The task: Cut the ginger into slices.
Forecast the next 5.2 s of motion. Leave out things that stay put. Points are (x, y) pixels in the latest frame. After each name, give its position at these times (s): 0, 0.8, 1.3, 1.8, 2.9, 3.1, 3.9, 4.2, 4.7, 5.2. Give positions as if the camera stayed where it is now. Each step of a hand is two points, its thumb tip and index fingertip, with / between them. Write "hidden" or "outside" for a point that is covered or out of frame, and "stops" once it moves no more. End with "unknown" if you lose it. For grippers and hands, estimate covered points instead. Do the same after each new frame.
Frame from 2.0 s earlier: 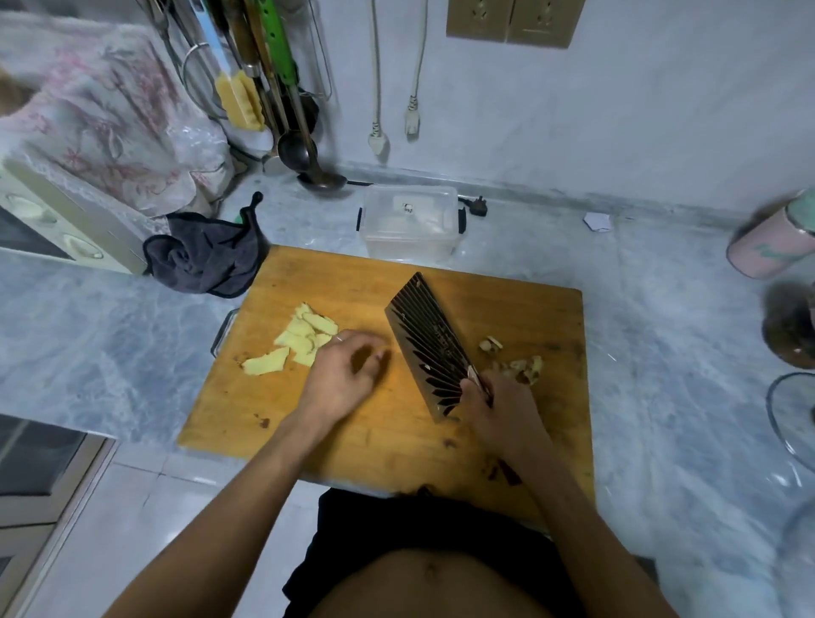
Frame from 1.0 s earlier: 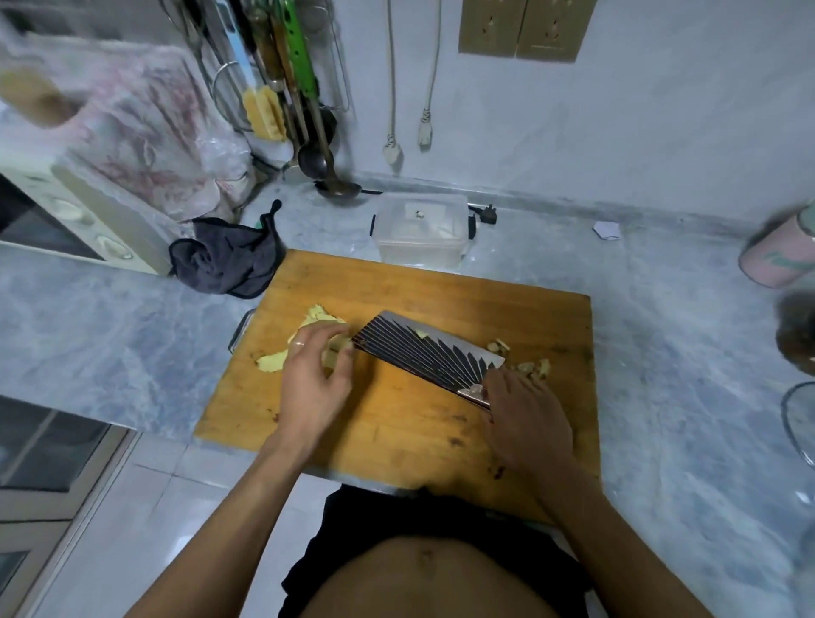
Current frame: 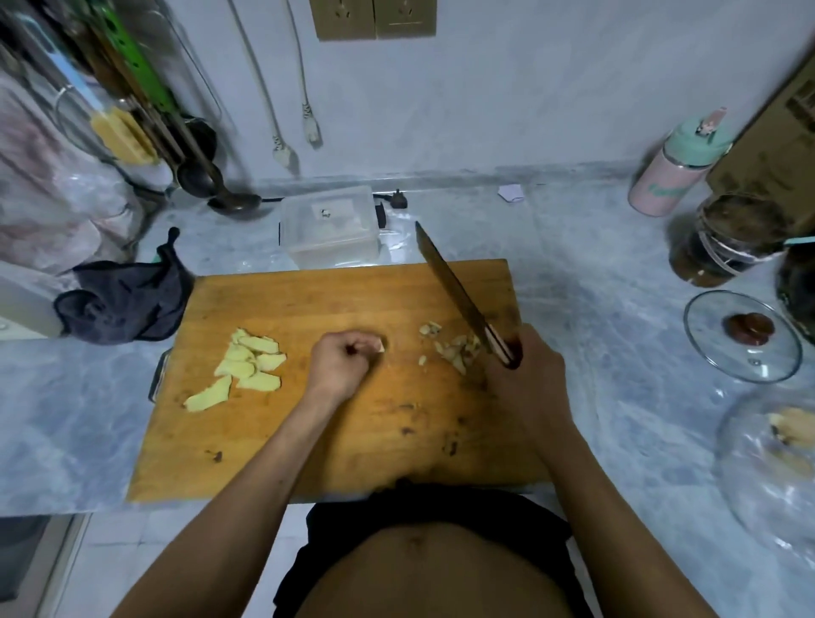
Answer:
patterned steel cleaver: (458, 293) (375, 306) (314, 314) (301, 314) (337, 319) (339, 318) (346, 321) (348, 325) (342, 329) (328, 325)
pile of ginger slices: (251, 359) (251, 359) (251, 359) (251, 359) (251, 359) (251, 359) (251, 359) (251, 359) (237, 345) (234, 349)
long ginger slices: (208, 395) (208, 395) (209, 393) (210, 392) (306, 384) (306, 384) (307, 384) stops
left hand: (365, 346)/(381, 343) (318, 377)/(324, 368) (232, 378)/(244, 360) (212, 420)/(203, 398) (257, 369)/(237, 371) (247, 364)/(236, 370) (308, 405)/(308, 414) (302, 387)/(295, 392) (286, 382)/(294, 342) (272, 359)/(212, 329)
right hand: (487, 352)/(500, 351) (420, 356)/(429, 350) (355, 345)/(366, 333) (331, 343)/(335, 335) (367, 358)/(375, 345) (369, 358)/(376, 346) (373, 362)/(382, 358) (376, 365)/(386, 359) (373, 369)/(382, 359) (364, 362)/(372, 354)

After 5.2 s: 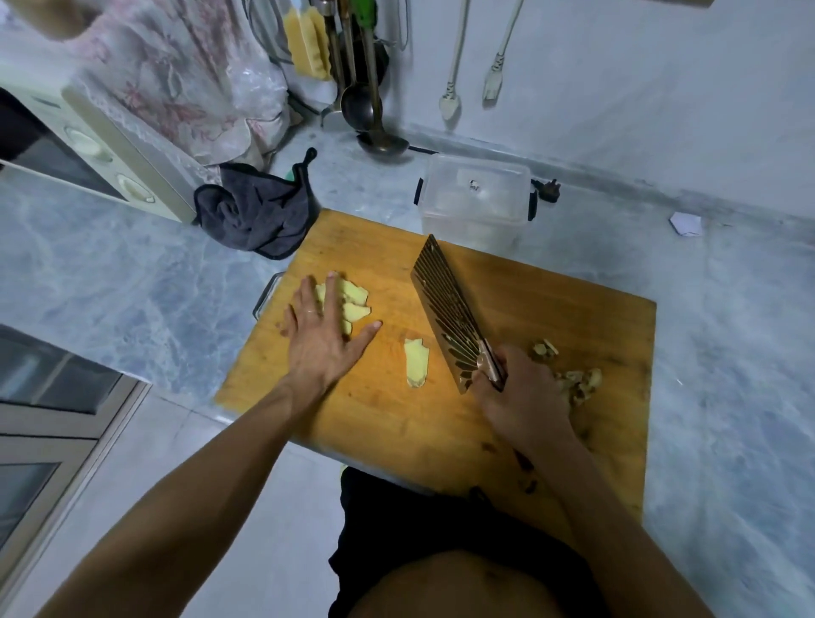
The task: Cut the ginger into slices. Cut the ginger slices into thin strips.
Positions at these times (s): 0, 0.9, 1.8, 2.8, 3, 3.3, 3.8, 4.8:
patterned steel cleaver: (451, 315) (470, 346) (370, 361) (381, 349) (383, 347) (385, 348) (384, 350) (358, 365)
pile of ginger slices: (346, 301) (350, 277) stops
long ginger slices: (415, 362) (416, 364) (363, 366) (366, 365) stops
left hand: (376, 321)/(329, 271) (398, 364)/(388, 370) (362, 368)/(359, 385) (348, 365)/(355, 351) (337, 368)/(338, 353) (351, 357)/(352, 349) (372, 386)/(379, 369) (359, 381)/(375, 370)
right hand: (476, 368)/(486, 363) (500, 405)/(510, 404) (430, 410)/(433, 389) (431, 371)/(449, 394) (429, 372)/(452, 395) (428, 366)/(456, 394) (430, 367)/(460, 398) (412, 391)/(435, 420)

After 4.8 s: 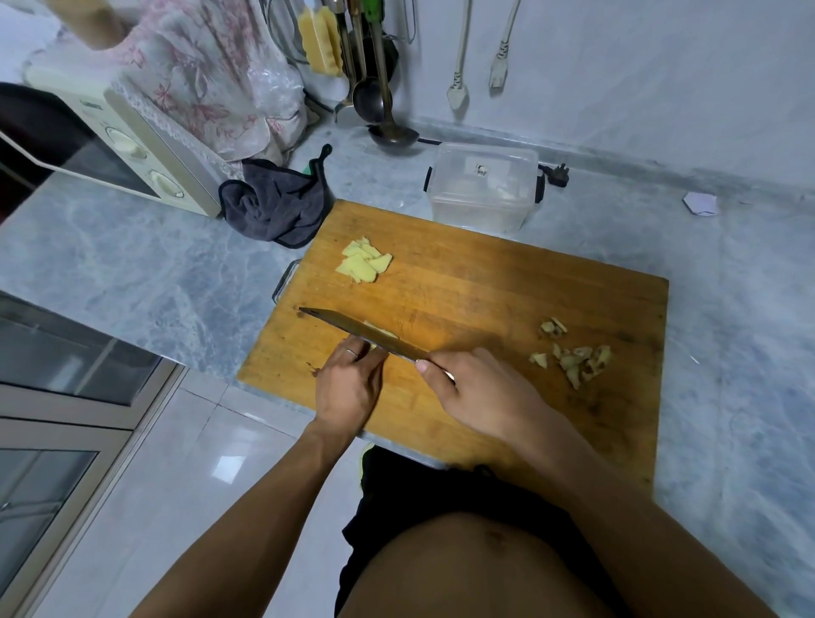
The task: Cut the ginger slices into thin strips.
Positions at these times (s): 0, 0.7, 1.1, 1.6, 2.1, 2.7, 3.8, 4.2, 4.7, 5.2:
right hand: (419, 358)/(442, 388) (420, 358)/(443, 385) (417, 361)/(440, 386) (420, 361)/(444, 388) (413, 361)/(442, 388) (411, 358)/(440, 388) (410, 359)/(434, 387) (407, 364)/(430, 388) stops

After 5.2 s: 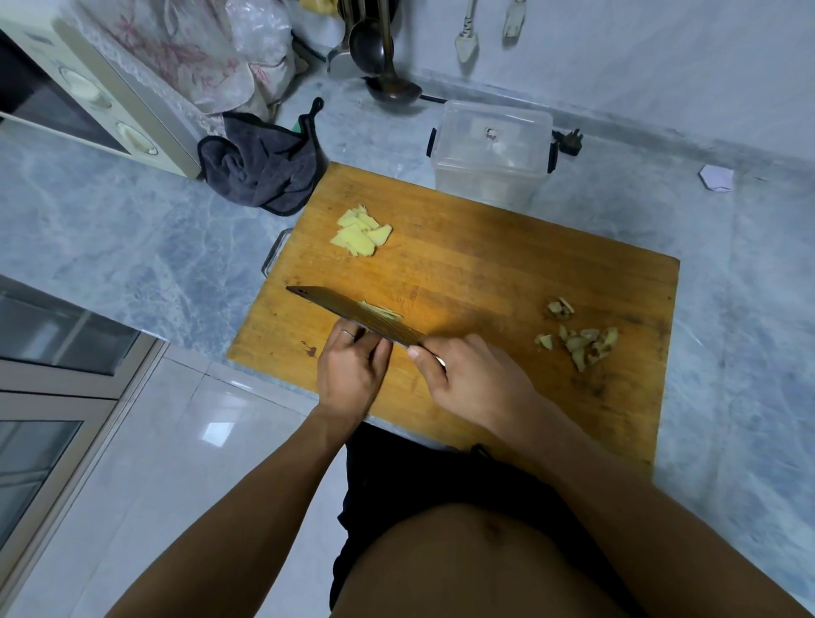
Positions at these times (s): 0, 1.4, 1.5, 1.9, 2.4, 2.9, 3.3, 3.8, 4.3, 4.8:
right hand: (409, 348)/(430, 370) (408, 347)/(423, 363) (411, 346)/(426, 365) (403, 346)/(414, 354) (404, 346)/(416, 353) (404, 349)/(421, 361) (407, 349)/(424, 367) (394, 342)/(415, 362) (411, 346)/(439, 375) (397, 341)/(413, 355)

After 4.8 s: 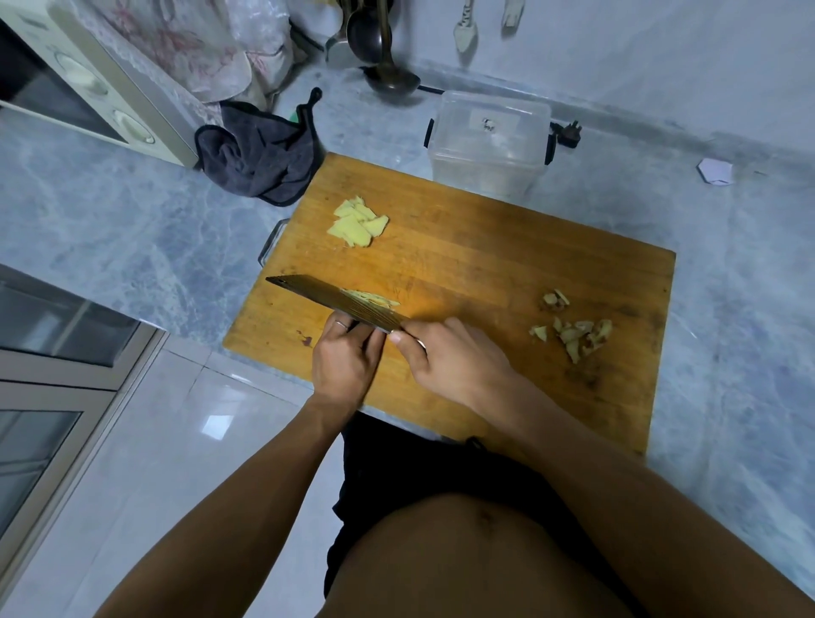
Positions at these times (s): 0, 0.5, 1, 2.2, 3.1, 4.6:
patterned steel cleaver: (337, 301) (354, 304) (350, 300) (347, 302) (338, 302) (356, 304)
right hand: (391, 330)/(407, 345) (409, 332)/(441, 363) (407, 328)/(432, 357) (401, 328)/(435, 360) (394, 332)/(409, 350) (414, 331)/(449, 364)

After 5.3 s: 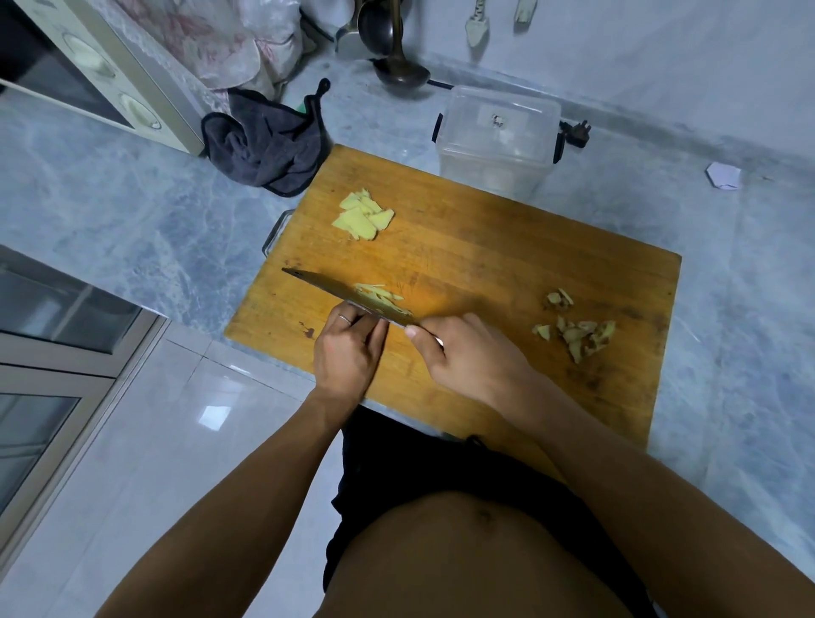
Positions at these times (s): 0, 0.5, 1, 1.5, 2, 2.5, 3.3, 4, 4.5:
right hand: (407, 326)/(434, 357) (417, 325)/(452, 359) (408, 329)/(429, 359) (418, 324)/(455, 358) (410, 330)/(430, 359) (417, 328)/(455, 362) (403, 324)/(428, 356) (411, 325)/(447, 356) (416, 318)/(452, 350)

